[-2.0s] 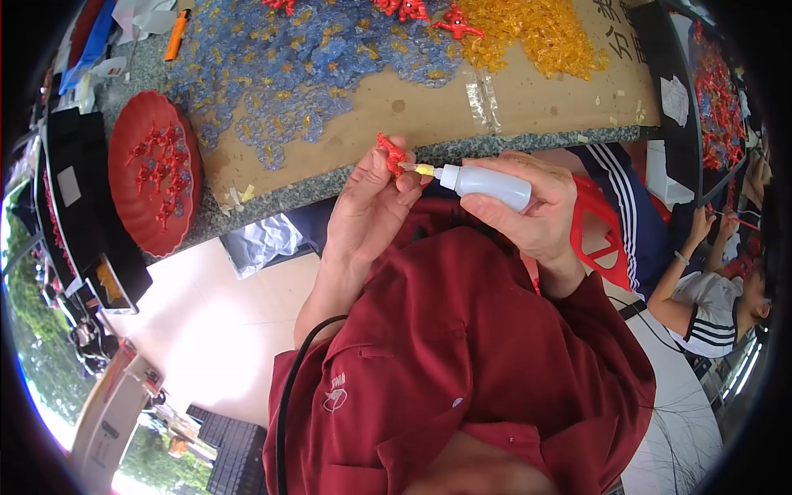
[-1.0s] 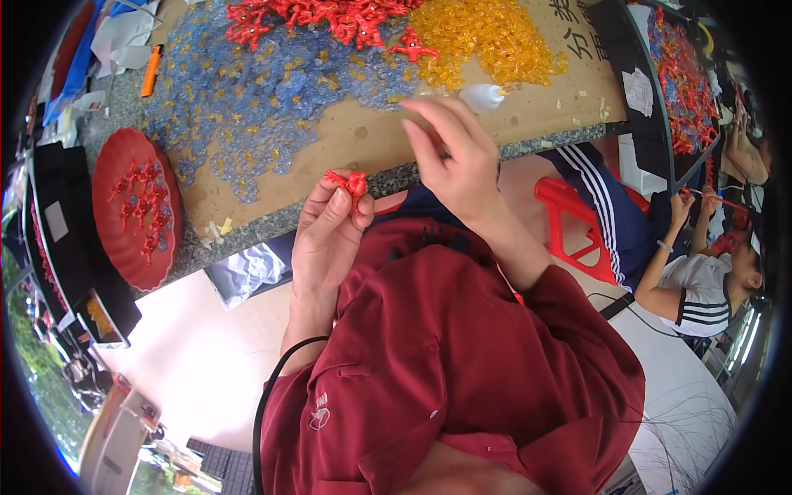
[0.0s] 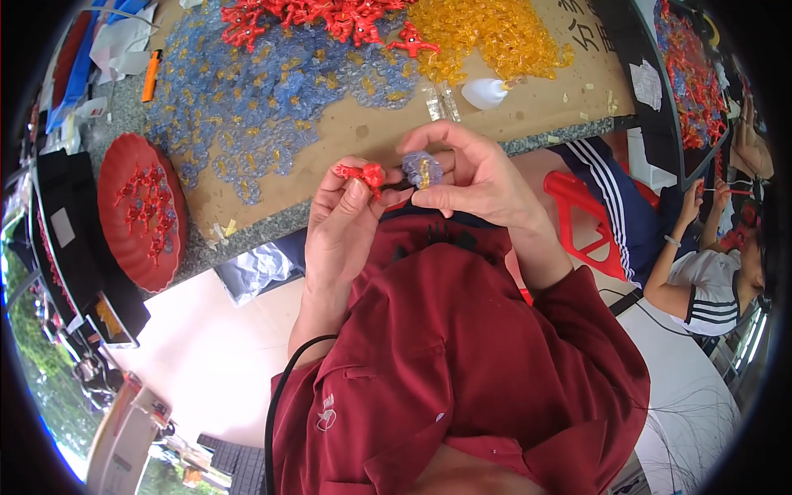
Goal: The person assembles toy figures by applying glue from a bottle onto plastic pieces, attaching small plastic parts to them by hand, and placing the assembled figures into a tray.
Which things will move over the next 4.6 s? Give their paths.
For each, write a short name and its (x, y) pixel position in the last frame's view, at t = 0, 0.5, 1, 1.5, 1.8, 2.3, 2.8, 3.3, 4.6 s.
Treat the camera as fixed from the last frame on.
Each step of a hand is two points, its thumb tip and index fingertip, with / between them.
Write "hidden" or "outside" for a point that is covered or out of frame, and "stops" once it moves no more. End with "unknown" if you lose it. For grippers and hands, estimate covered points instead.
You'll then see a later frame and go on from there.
red toy figure: (365, 176) (365, 180) (368, 187) (368, 178) (377, 193) (389, 196) (393, 203) (393, 206) (391, 209)
translucent blue and amber plastic piece: (422, 170) (421, 150) (409, 165) (420, 168) (432, 178) (421, 198) (422, 202) (421, 210) (419, 214)
left hand: (357, 181)/(366, 159) (353, 187)/(362, 165) (365, 198)/(371, 173) (366, 184)/(369, 163) (387, 207)/(369, 178) (398, 209)/(383, 187) (393, 200)/(388, 198) (397, 210)/(384, 204) (390, 204)/(396, 198)
right hand: (422, 193)/(403, 151) (421, 173)/(403, 130) (423, 183)/(401, 137) (417, 172)/(403, 136) (437, 184)/(420, 154) (426, 202)/(412, 178) (424, 206)/(414, 182) (418, 217)/(423, 189) (419, 213)/(416, 196)

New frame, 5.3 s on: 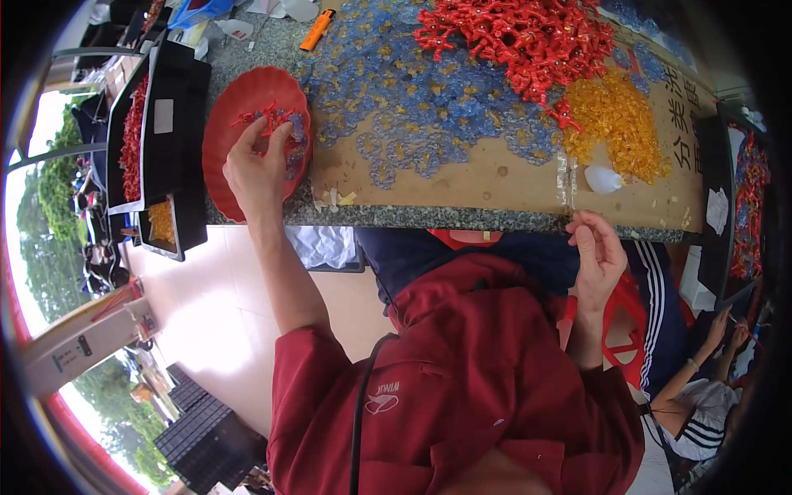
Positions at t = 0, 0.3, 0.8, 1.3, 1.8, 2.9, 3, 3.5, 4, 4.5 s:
white glue bottle with yellow nozzle: (603, 179) (603, 179) (603, 179) (579, 187) (540, 197) (558, 239) (562, 241) (581, 243) (601, 179) (604, 181)
red toy figure: hidden hidden (447, 43) (474, 126) (509, 224) (482, 199) (484, 199) (490, 201) (484, 204) (481, 207)
left hand: (286, 125)/(263, 122) (358, 85)/(336, 72) (438, 48)/(424, 36) (455, 131)/(466, 112) (517, 229)/(510, 183) (467, 195)/(491, 189) (467, 195)/(493, 190) (472, 192)/(500, 192) (469, 198)/(493, 197) (469, 199)/(489, 196)
right hand: (581, 229)/(582, 214) (609, 222)/(628, 209) (593, 187)/(606, 176) (555, 192)/(574, 165) (516, 210)/(522, 172) (537, 248)/(556, 217) (540, 249)/(559, 218) (558, 252)/(576, 221) (589, 185)/(605, 172) (524, 159)/(531, 148)

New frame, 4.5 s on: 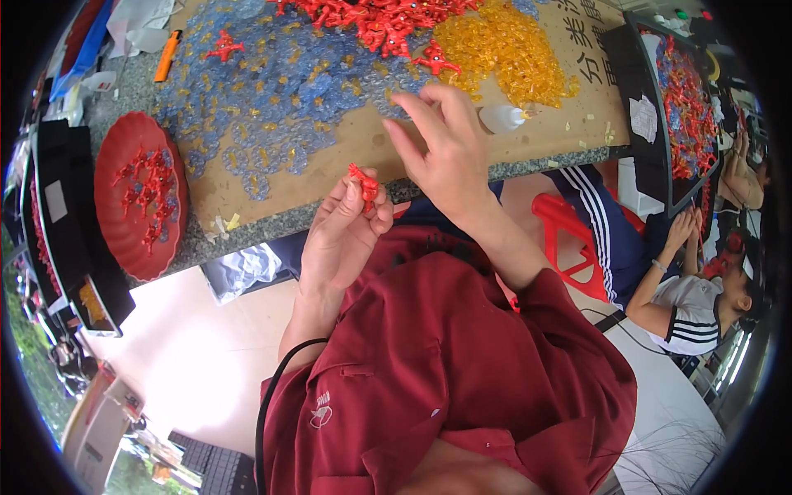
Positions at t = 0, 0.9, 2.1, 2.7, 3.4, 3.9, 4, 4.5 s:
red toy figure: (365, 187) (370, 182) (390, 195) (396, 203) (393, 225) (396, 231) (396, 231) (114, 144)
translucent blue and amber plastic piece: hidden (429, 169) (423, 200) (420, 214) (414, 242) (422, 245) (427, 242) (128, 137)
left hand: (348, 184)/(371, 172) (362, 186)/(374, 168) (392, 201)/(381, 180) (396, 210)/(386, 186) (396, 239)/(391, 215) (407, 240)/(401, 220) (397, 241)/(388, 216) (120, 134)/(108, 137)
right hand: (402, 120)/(405, 105) (418, 197)/(420, 160) (434, 195)/(433, 175) (428, 213)/(425, 195) (417, 244)/(420, 221) (420, 241)/(423, 222) (419, 238)/(420, 213) (478, 189)/(476, 180)

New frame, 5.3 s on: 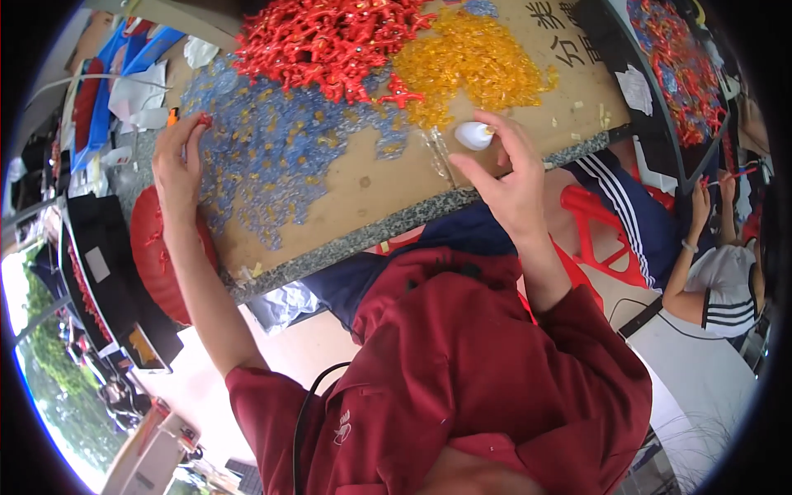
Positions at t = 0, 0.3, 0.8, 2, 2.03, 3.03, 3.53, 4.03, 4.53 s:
white glue bottle with yellow nozzle: (473, 135) (501, 155) (415, 183) (440, 230) (441, 230) (485, 127) (478, 132) stops
red toy figure: (202, 121) (271, 181) (370, 218) (364, 228) (365, 228) (378, 228) (372, 229) (368, 222) (375, 226)
translucent blue and amber plastic piece: (391, 146) (391, 146) (391, 146) (391, 146) (391, 146) (391, 146) (387, 149) (396, 205) (391, 218)
left hand: (207, 131)/(203, 112) (254, 187)/(264, 161) (349, 224)/(360, 204) (351, 233)/(370, 193) (351, 232)/(370, 192) (367, 238)/(377, 199) (362, 235)/(371, 204) (359, 226)/(366, 200) (368, 232)/(375, 213)
right hand: (466, 158)/(483, 119) (482, 162)/(491, 130) (395, 206)/(390, 167) (425, 246)/(427, 205) (426, 245)/(429, 205) (475, 139)/(490, 114) (405, 155)/(398, 145) (405, 211)/(404, 186) (415, 223)/(408, 203)

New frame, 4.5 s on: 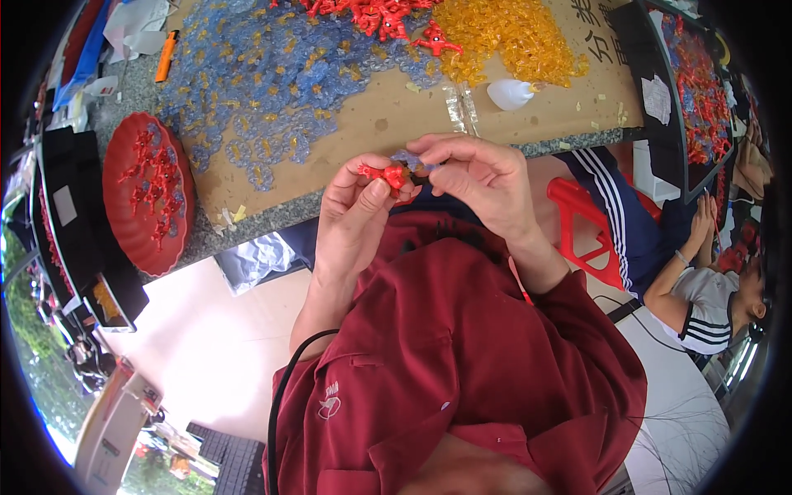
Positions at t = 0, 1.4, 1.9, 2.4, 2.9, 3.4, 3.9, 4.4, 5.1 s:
white glue bottle with yellow nozzle: (510, 94) (510, 94) (510, 94) (510, 94) (510, 94) (510, 94) (510, 94) (527, 110) (424, 126)
red toy figure: (387, 174) (403, 195) (399, 199) (401, 202) (395, 209) (117, 154) hidden hidden hidden
translucent blue and amber plastic piece: (413, 165) (433, 198) (425, 211) (426, 219) (422, 212) (127, 142) hidden hidden hidden
red toy figure: hidden hidden hidden hidden hidden hidden hidden (276, 42) (420, 192)
left hand: (377, 181)/(386, 161) (404, 199)/(401, 189) (406, 204)/(400, 199) (399, 210)/(406, 208) (386, 206)/(398, 199) (119, 147)/(107, 143) (240, 20)/(229, 2) (249, 37)/(255, 30) (401, 199)/(402, 170)
right hand: (434, 175)/(428, 153) (437, 198)/(428, 170) (428, 215)/(428, 192) (426, 219)/(429, 202) (421, 217)/(421, 197) (471, 174)/(469, 156) (514, 132)/(549, 104) (510, 117)/(527, 91) (406, 141)/(413, 107)

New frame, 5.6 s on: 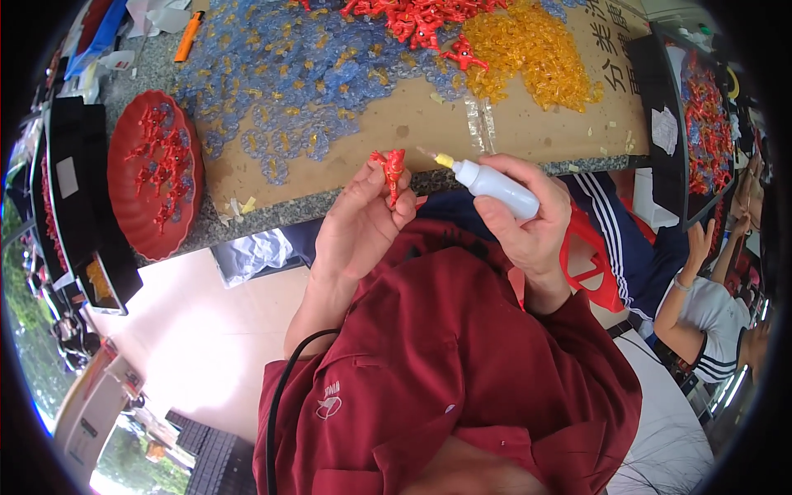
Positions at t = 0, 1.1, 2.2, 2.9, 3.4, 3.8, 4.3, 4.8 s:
white glue bottle with yellow nozzle: (496, 189) (493, 196) (524, 111) stops
red toy figure: (392, 170) (399, 174) (366, 181) (362, 176) (383, 169) (391, 179) (403, 190) (402, 193)
translucent blue and amber plastic piece: hidden hidden hidden (412, 117) (414, 152) (438, 175) (434, 195) (430, 206)
left hand: (373, 169)/(395, 158) (380, 173)/(405, 174) (348, 184)/(367, 166) (347, 179)/(363, 165) (363, 170)/(384, 152) (377, 187)/(392, 167) (396, 195)/(397, 173) (410, 203)/(406, 178)
right hand: (475, 200)/(489, 160) (474, 208)/(483, 172) (390, 88)/(396, 80) (417, 125)/(420, 101) (419, 168)/(401, 132) (450, 176)/(437, 152) (447, 194)/(436, 173) (432, 212)/(432, 183)

